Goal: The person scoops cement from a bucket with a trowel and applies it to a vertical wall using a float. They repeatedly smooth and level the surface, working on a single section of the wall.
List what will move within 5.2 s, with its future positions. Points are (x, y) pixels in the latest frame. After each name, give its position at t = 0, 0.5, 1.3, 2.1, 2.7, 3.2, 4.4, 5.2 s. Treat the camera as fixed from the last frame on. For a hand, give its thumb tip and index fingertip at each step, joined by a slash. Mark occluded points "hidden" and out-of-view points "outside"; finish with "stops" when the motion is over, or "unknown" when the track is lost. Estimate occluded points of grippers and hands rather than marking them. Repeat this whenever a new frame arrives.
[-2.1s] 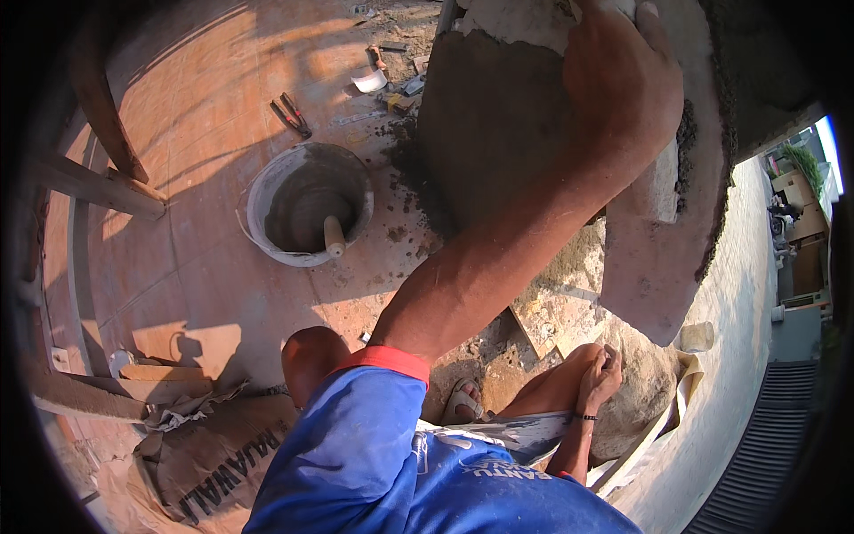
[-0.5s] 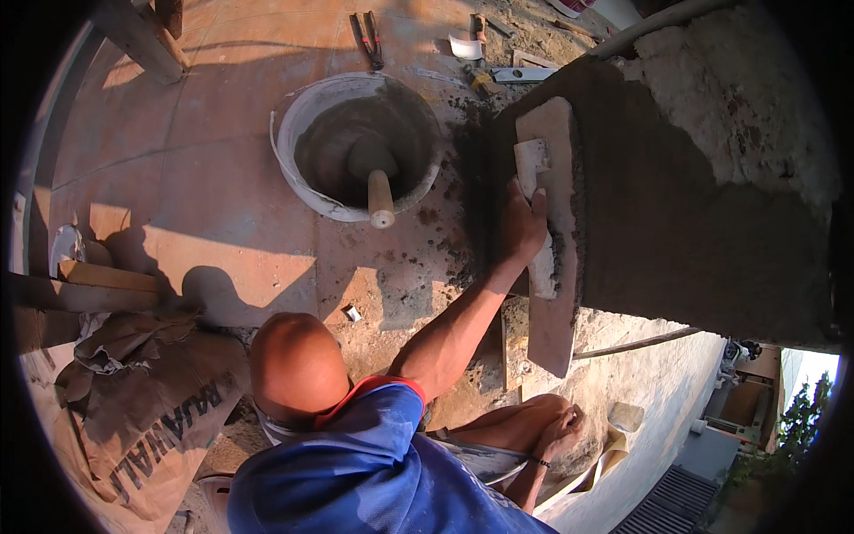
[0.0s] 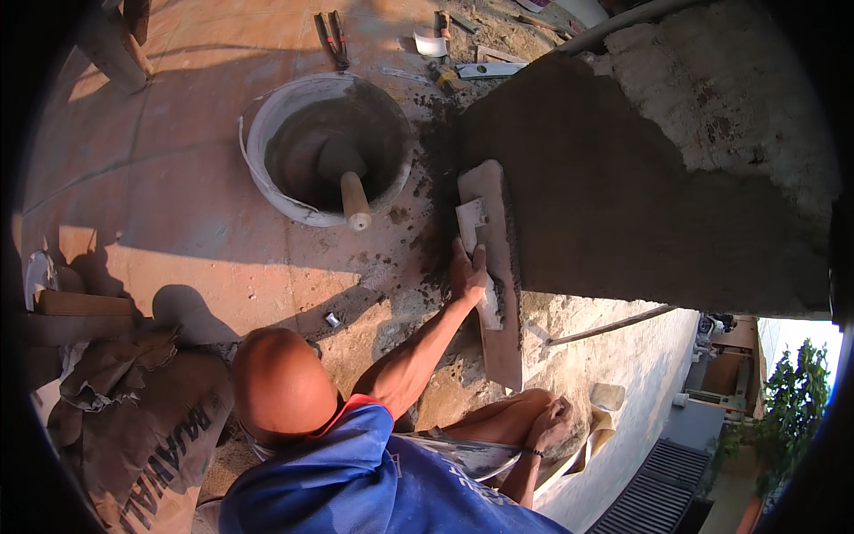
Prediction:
large plastering float: (492, 271) (570, 226) (607, 255) (719, 285) (499, 247) (465, 248) (477, 261) (538, 291)
left hand: (481, 245)/(464, 234) (564, 194)/(540, 174) (603, 229)/(573, 200) (730, 308)/(728, 246) (491, 221)/(473, 205) (458, 208)/(440, 195) (469, 216)/(463, 211) (533, 297)/(524, 281)
right hand: (560, 403)/(558, 402) (562, 404)/(562, 401) (552, 404)/(553, 408) (556, 405)/(557, 403) (555, 396)/(555, 393) (550, 389)/(552, 386) (544, 391)/(547, 388) (525, 353)/(537, 330)

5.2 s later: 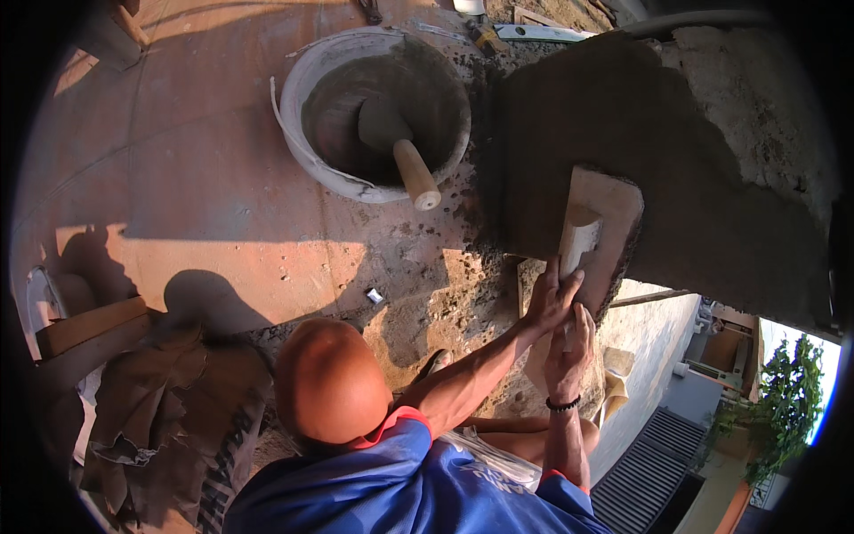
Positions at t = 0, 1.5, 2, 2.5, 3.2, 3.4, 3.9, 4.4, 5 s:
large plastering float: (583, 267) (595, 219) (579, 202) (566, 193) (557, 183) (550, 167) (545, 169) (545, 182) (549, 199)
left hand: (579, 273)/(567, 255) (596, 205)/(592, 205) (567, 160)/(555, 168) (552, 150)/(549, 161) (537, 130)/(531, 139) (529, 114)/(529, 128) (521, 121)/(522, 136) (529, 128)/(529, 142) (534, 148)/(533, 160)
right hand: (571, 329)/(582, 306) (583, 248)/(599, 220) (573, 358)/(592, 324) (566, 354)/(585, 325) (554, 363)/(573, 333) (557, 364)/(577, 333) (553, 367)/(572, 334) (544, 365)/(564, 335) (535, 369)/(556, 334)

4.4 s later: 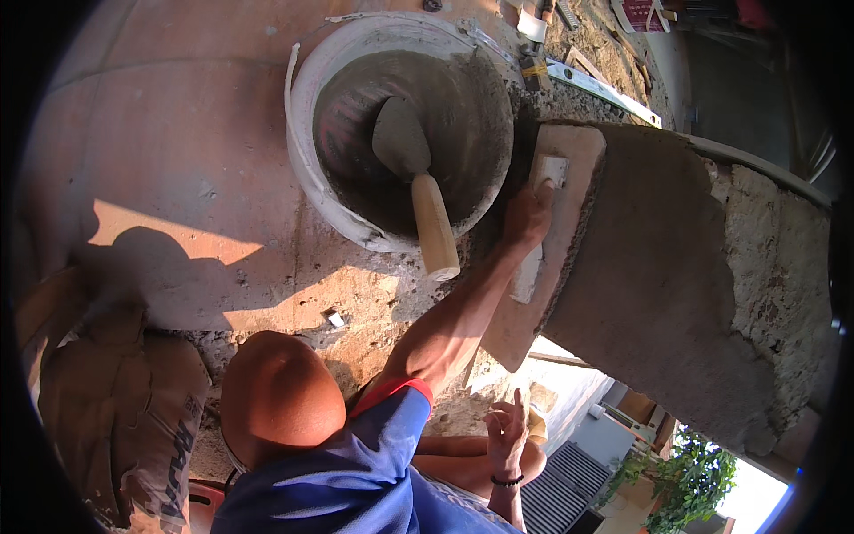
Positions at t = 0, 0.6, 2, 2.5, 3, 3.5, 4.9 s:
large plastering float: (544, 243) (543, 261) (561, 275) (559, 287) (546, 255) (534, 244) (587, 254)
left hand: (551, 185)/(542, 194) (549, 209)/(540, 215) (567, 227)/(555, 227) (558, 235)/(553, 240) (549, 202)/(544, 208) (533, 190)/(527, 202) (617, 230)/(606, 232)
right hand: (490, 417)/(516, 392) (481, 418)/(509, 391) (455, 421)/(479, 395) (447, 413)/(470, 383) (447, 406)/(469, 375) (451, 401)/(475, 369) (417, 414)/(422, 409)

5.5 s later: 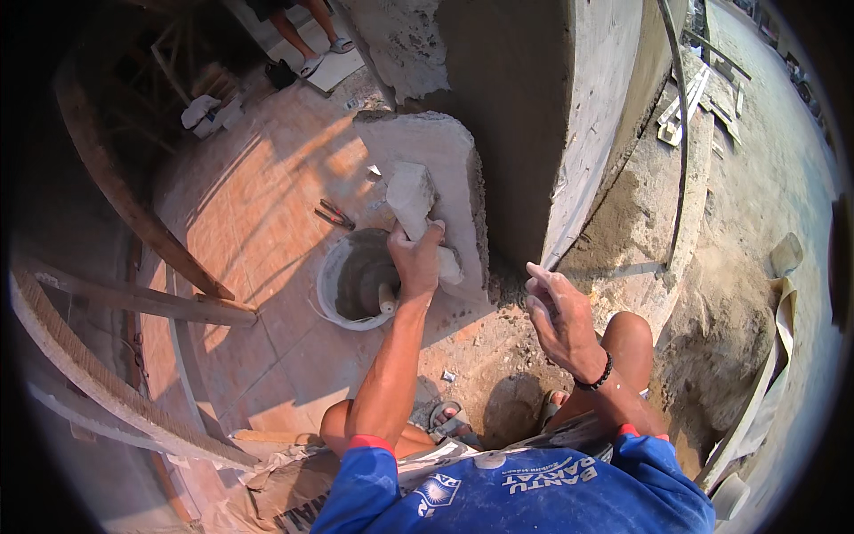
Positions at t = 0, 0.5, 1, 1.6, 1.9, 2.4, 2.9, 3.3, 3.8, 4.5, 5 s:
large plastering float: (427, 207) (415, 177) (333, 161) (217, 252) (218, 280) (222, 287) (221, 295) (222, 286) (223, 299) (222, 292) (224, 282)
wooden-handled trowel: (383, 287) (383, 287) (383, 282) (383, 277) (378, 289) (489, 285) (471, 267) (473, 254) (389, 260) (450, 278) (464, 230)
left hand: (438, 225)/(430, 218) (434, 192)/(421, 175) (346, 178)/(333, 168) (233, 268)/(228, 269) (240, 295)/(235, 292) (245, 302)/(238, 300) (245, 309)/(239, 308) (250, 305)/(245, 303) (237, 312)/(237, 313) (245, 310)/(248, 307) (258, 306)/(257, 302)
right hand: (534, 303)/(532, 270) (472, 168)/(474, 153) (481, 273)/(488, 265) (379, 296)/(381, 291) (395, 301)/(394, 300) (500, 313)/(505, 305) (477, 280)/(482, 282) (478, 270)/(488, 265) (414, 291)/(415, 285) (460, 292)/(461, 290) (470, 247)/(475, 231)

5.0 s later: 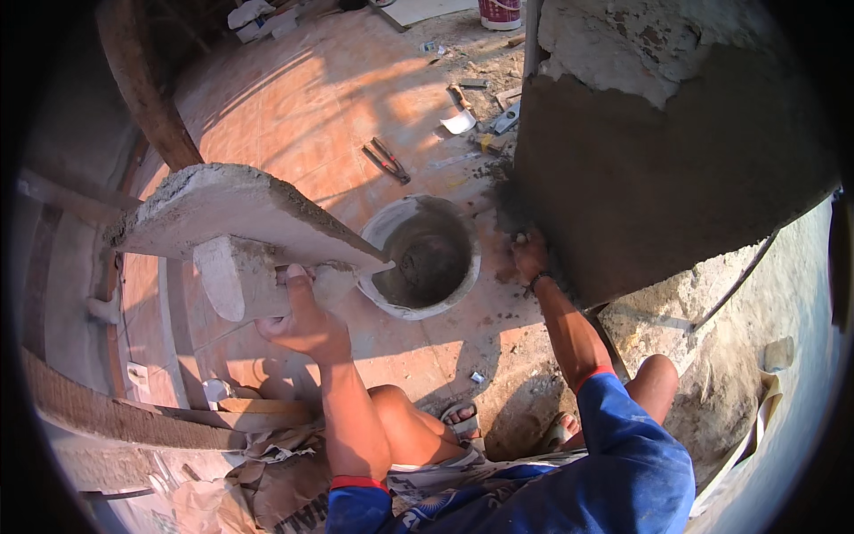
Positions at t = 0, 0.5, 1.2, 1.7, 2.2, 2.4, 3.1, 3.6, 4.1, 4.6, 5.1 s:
large plastering float: (251, 230) (251, 225) (248, 226) (261, 219) (268, 206) (262, 212) (279, 199) (276, 193) (263, 213) (265, 205) (274, 194)
wooden-handled trowel: (515, 224) (522, 226) (461, 243) (481, 221) (503, 207) (503, 225) (524, 300) (546, 288) (437, 278) (542, 355) (562, 319)
left hand: (296, 275)/(295, 269) (296, 266)/(297, 271) (292, 272)/(292, 270) (309, 261)/(306, 258) (323, 256)/(318, 253) (312, 262)/(312, 262) (317, 254)/(305, 243) (319, 249)/(303, 240) (298, 254)/(287, 247) (300, 251)/(295, 253) (312, 246)/(296, 238)
right hand: (515, 243)/(525, 228) (521, 256)/(529, 247) (481, 277)/(473, 268) (478, 235)/(482, 230) (495, 222)/(503, 221) (496, 245)/(506, 241) (525, 333)/(529, 327) (545, 316)/(550, 310) (462, 297)/(445, 289) (547, 389)/(552, 376) (565, 352)/(573, 335)

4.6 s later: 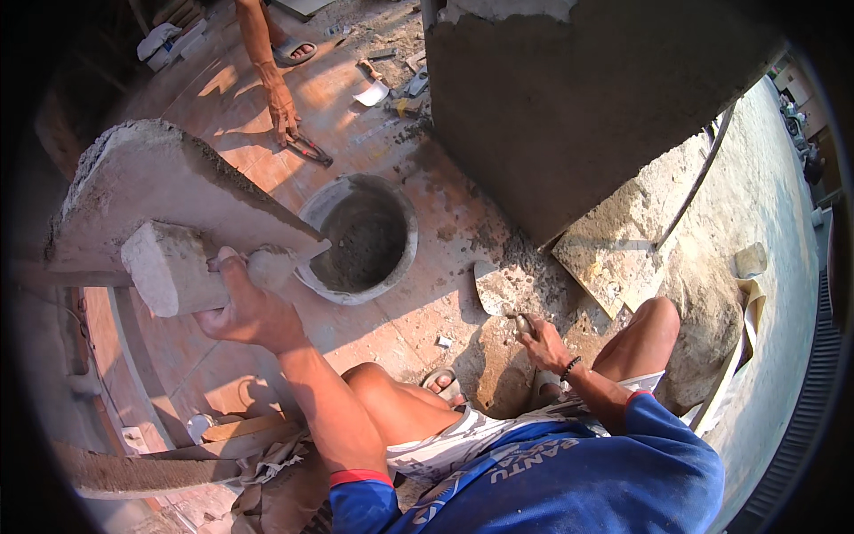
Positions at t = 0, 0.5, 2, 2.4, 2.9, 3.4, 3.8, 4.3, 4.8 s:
large plastering float: (180, 214) (187, 200) (157, 238) (158, 248) (155, 251) (520, 228) (565, 245) (535, 215) (506, 188)
wooden-handled trowel: (507, 303) (519, 263) (453, 202) (390, 210) (387, 223) (385, 236) stops
left hand: (222, 251)/(220, 254) (233, 242)/(218, 239) (208, 272)/(200, 268) (211, 278)/(209, 278) (156, 304)/(178, 283) (478, 189)/(491, 196) (533, 218)/(536, 223) (512, 195)/(518, 201) (485, 172)/(492, 176)
right hand: (521, 336)/(523, 322) (530, 295)/(535, 277) (469, 244)/(469, 219) (438, 258)/(420, 231) (498, 225)/(505, 238) (718, 193)/(739, 165) (684, 144)/(732, 135) (727, 162)/(767, 162) (712, 177)/(761, 174)

